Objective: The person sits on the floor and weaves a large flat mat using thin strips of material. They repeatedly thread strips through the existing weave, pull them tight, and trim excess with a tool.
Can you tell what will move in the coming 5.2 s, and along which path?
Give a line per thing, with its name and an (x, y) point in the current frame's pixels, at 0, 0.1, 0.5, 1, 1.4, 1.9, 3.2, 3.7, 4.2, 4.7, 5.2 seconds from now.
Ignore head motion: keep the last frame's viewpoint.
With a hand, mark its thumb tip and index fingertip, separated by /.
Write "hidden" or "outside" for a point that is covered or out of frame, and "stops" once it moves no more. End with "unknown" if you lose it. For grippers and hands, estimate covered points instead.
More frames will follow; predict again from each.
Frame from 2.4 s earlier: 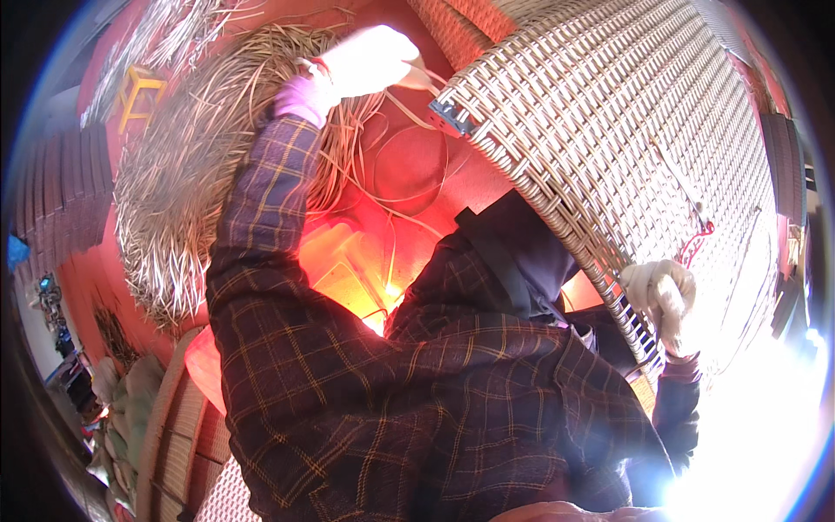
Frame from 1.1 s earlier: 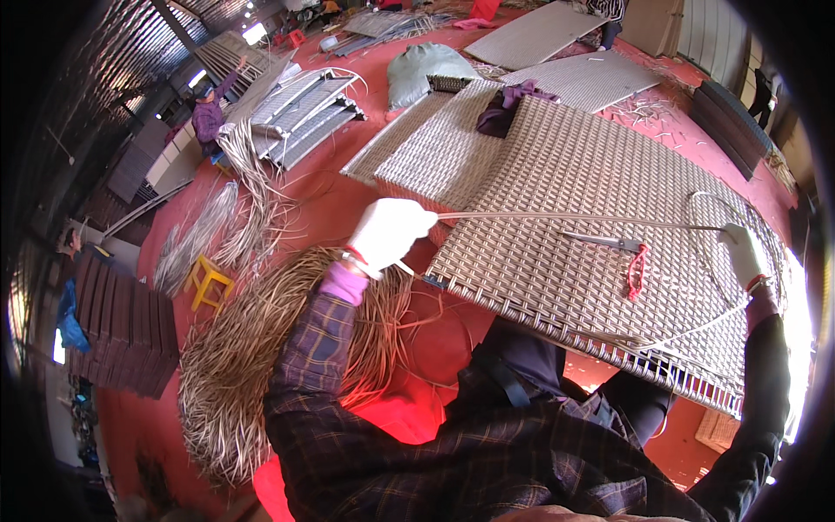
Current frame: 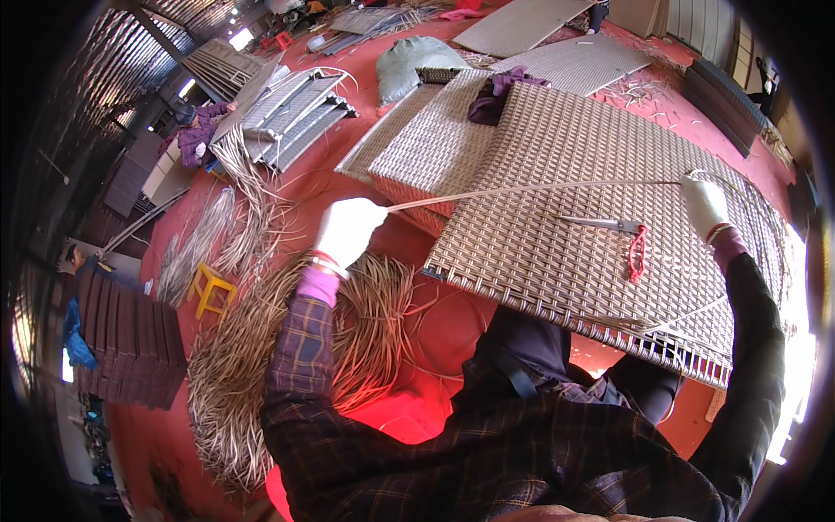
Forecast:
metal weaving tool with red cord: (608, 224) (608, 224) (608, 224) (608, 224) (599, 223) (620, 222) (476, 282) (472, 279) (474, 277) (460, 267) (501, 274)
long tan wicker strip: (535, 188) (522, 183) (551, 218) (530, 265) (458, 220) (424, 249) (415, 266) (426, 267) (436, 267) (441, 260) (470, 271)
left hand: (377, 216)/(378, 216) (349, 209)/(346, 213) (525, 235)/(536, 220) (501, 265)/(511, 259) (421, 236)/(432, 228) (395, 256)/(406, 251) (395, 266)/(404, 267) (403, 272)/(409, 267) (418, 271)/(427, 264) (433, 265)/(434, 258) (454, 278)/(463, 268)
right hand: (683, 191)/(682, 189) (689, 193)/(689, 192) (552, 251)/(550, 247) (546, 275)/(547, 275) (618, 224)/(614, 211) (625, 227)/(627, 228) (487, 288)/(486, 293) (484, 302)/(487, 299) (480, 286)/(490, 282) (470, 277)/(473, 275) (508, 288)/(513, 305)

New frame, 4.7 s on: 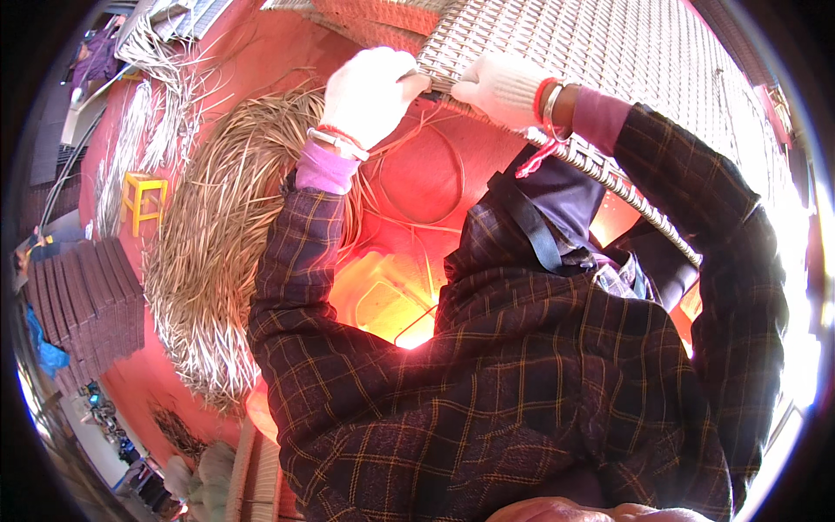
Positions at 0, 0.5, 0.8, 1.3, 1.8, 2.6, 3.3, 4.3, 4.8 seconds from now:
metal weaving tool with red cord: (450, 86) (530, 94) (540, 159) (541, 144) (530, 137) (512, 117) (484, 91) (575, 169) (563, 151)
long tan wicker strip: (425, 73) (480, 86) (495, 91) (474, 89) (452, 82) (457, 92) (462, 79) (512, 54) (488, 101)
left hand: (414, 80)/(415, 71) (455, 94)/(469, 81) (474, 96)/(484, 83) (451, 87)/(470, 78) (415, 84)/(437, 74) (419, 86)/(437, 78) (447, 92)/(465, 83) (486, 100)/(501, 91) (441, 107)/(457, 101)
right hand: (468, 98)/(469, 96) (542, 114)/(547, 139) (548, 187)/(531, 191) (554, 180)/(544, 192) (542, 156)/(530, 170) (525, 145)/(529, 141) (475, 110)/(495, 114) (578, 199)/(564, 214) (564, 158)/(552, 177)

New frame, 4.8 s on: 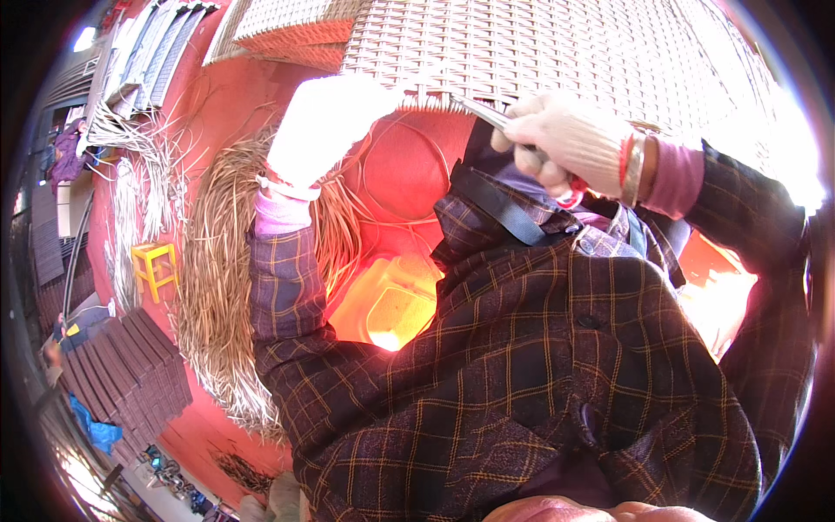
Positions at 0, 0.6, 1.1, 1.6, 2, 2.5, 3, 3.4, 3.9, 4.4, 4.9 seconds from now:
metal weaving tool with red cord: (496, 120) (475, 106) (469, 97) (586, 100) (547, 129) (507, 103) (504, 97) (505, 94) (602, 124) (562, 124) (542, 114)
long tan wicker strip: (420, 91) (416, 101) (443, 93) (519, 95) (476, 101) (468, 99) (478, 95) (498, 90) (565, 97) (505, 103) (520, 109)
left hand: (375, 115)/(390, 103) (372, 116)/(394, 99) (397, 105)/(420, 85) (467, 87)/(487, 71) (424, 99)/(446, 86) (427, 105)/(437, 97) (443, 96)/(453, 85) (478, 92)/(475, 87) (514, 103)/(540, 91) (449, 105)/(475, 90) (477, 112)/(487, 102)
right hand: (511, 123)/(507, 147) (506, 137)/(496, 132) (485, 117)/(484, 109) (586, 110)/(598, 127) (563, 144)/(572, 167) (520, 114)/(534, 131) (516, 110)/(528, 130) (512, 112)/(541, 128) (614, 145)/(627, 179) (573, 137)/(582, 160) (564, 130)/(567, 125)

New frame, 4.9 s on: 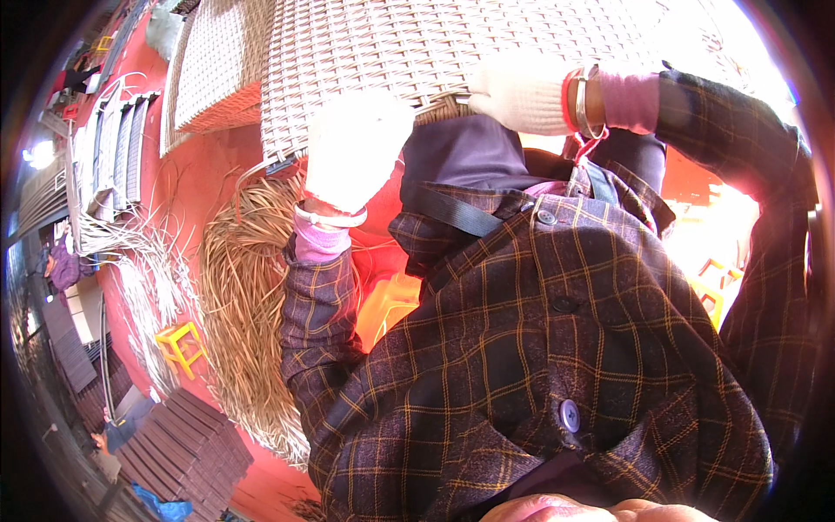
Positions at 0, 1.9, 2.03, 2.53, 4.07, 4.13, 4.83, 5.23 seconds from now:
metal weaving tool with red cord: (465, 99) (535, 85) (507, 88) (493, 86) (306, 159) (306, 159) (688, 141) (643, 126)
long tan wicker strip: (433, 106) (492, 89) (482, 94) (492, 83) (530, 93) (529, 94) (547, 73) (517, 80)
left hand: (393, 126)/(398, 113) (445, 111)/(438, 107) (446, 110)/(439, 109) (485, 95)/(471, 92) (343, 133)/(368, 112) (346, 135)/(371, 117) (728, 189)/(723, 194) (678, 163)/(680, 162)
right hand: (491, 106)/(494, 99) (560, 98)/(569, 103) (541, 99)/(544, 97) (528, 100)/(512, 90) (564, 108)/(559, 91) (564, 107)/(560, 92) (596, 73)/(579, 70) (563, 100)/(549, 82)

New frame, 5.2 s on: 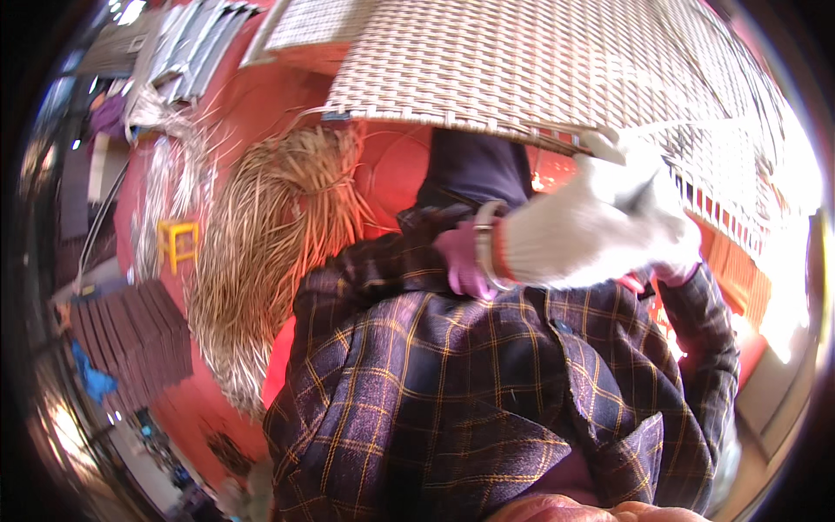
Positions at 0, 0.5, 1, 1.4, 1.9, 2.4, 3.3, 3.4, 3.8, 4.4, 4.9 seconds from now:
metal weaving tool with red cord: (635, 193) (331, 142) (328, 129) (331, 130) (327, 133) (327, 129) (256, 128) (268, 135) (252, 144) (191, 145) (205, 149)
long tan wicker strip: (558, 129) (576, 137) (611, 151) (252, 100) (278, 103) (260, 115) (286, 112) (288, 111) (300, 123) (250, 107) (257, 103)
left hand: (654, 234)/(662, 238) (349, 133)/(369, 131) (350, 112)/(365, 109) (351, 110)/(372, 124) (331, 113)/(353, 127) (343, 105)/(356, 113) (278, 141)/(270, 131) (294, 148)/(289, 138) (275, 146)/(278, 144) (219, 148)/(220, 125) (234, 161)/(236, 146)
right hand: (591, 160)/(586, 141) (601, 162)/(606, 164) (664, 203)/(661, 193) (741, 222)/(746, 212) (587, 156)/(590, 149) (561, 157)/(565, 163) (751, 150)/(751, 137) (736, 141)/(735, 124) (631, 154)/(628, 148) (621, 151)/(623, 151) (620, 147)/(621, 148)

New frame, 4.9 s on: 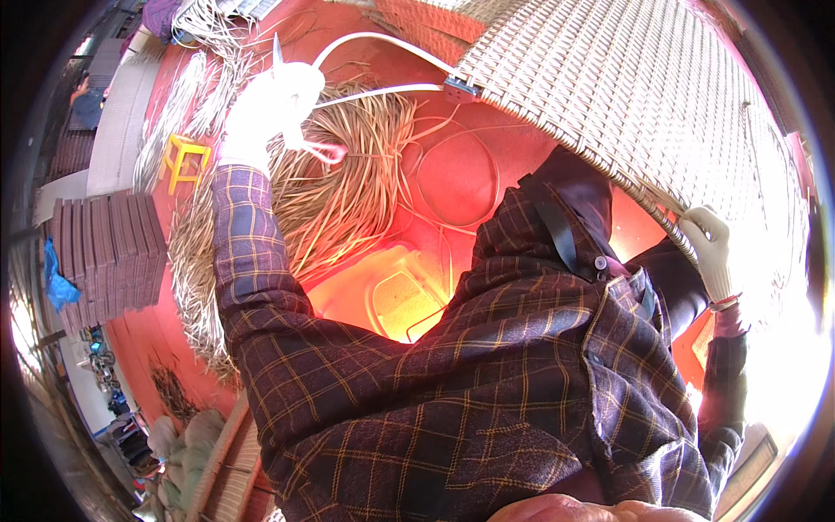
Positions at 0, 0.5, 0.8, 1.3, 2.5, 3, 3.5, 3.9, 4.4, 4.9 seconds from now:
metal weaving tool with red cord: (278, 60) (323, 5) (439, 92) (455, 148) (451, 151) (432, 29) (419, 36) (422, 37) (555, 107) (561, 163)
long tan wicker strip: (359, 35) (419, 73) (449, 62) (672, 277) (696, 176) (747, 225) (723, 242) (752, 230) (712, 262) (712, 262)
left hand: (307, 86)/(313, 71) (340, 12)/(337, 13) (456, 126)/(468, 111) (453, 111)/(468, 86) (472, 104)/(476, 120) (446, 45)/(442, 57) (440, 59)/(432, 56) (437, 52)/(429, 52) (605, 130)/(612, 124) (420, 87)/(445, 97)
right hand: (688, 225)/(686, 225) (690, 244)/(692, 255) (650, 206)/(651, 222) (705, 354)/(706, 357) (663, 226)/(667, 231) (656, 220)/(655, 228) (653, 250)/(656, 259) (651, 230)/(651, 236) (568, 205)/(549, 180) (572, 196)/(554, 208)

